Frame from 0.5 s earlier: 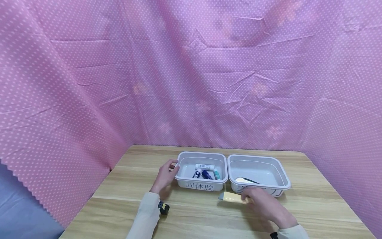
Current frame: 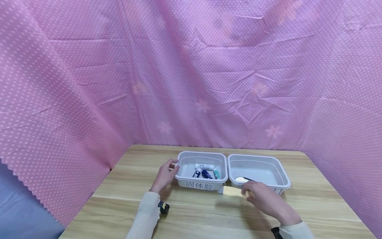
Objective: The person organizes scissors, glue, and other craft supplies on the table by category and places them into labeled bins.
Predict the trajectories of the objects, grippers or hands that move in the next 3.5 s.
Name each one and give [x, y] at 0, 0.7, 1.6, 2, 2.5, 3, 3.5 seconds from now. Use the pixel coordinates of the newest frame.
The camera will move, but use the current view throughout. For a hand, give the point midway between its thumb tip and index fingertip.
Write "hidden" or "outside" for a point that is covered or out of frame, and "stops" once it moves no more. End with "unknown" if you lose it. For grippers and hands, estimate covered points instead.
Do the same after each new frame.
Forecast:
yellow utility knife: [234, 192] [236, 180] [242, 170] [244, 171] [247, 173] stops
right hand: [241, 196] [243, 185] [248, 176] [251, 177] stops

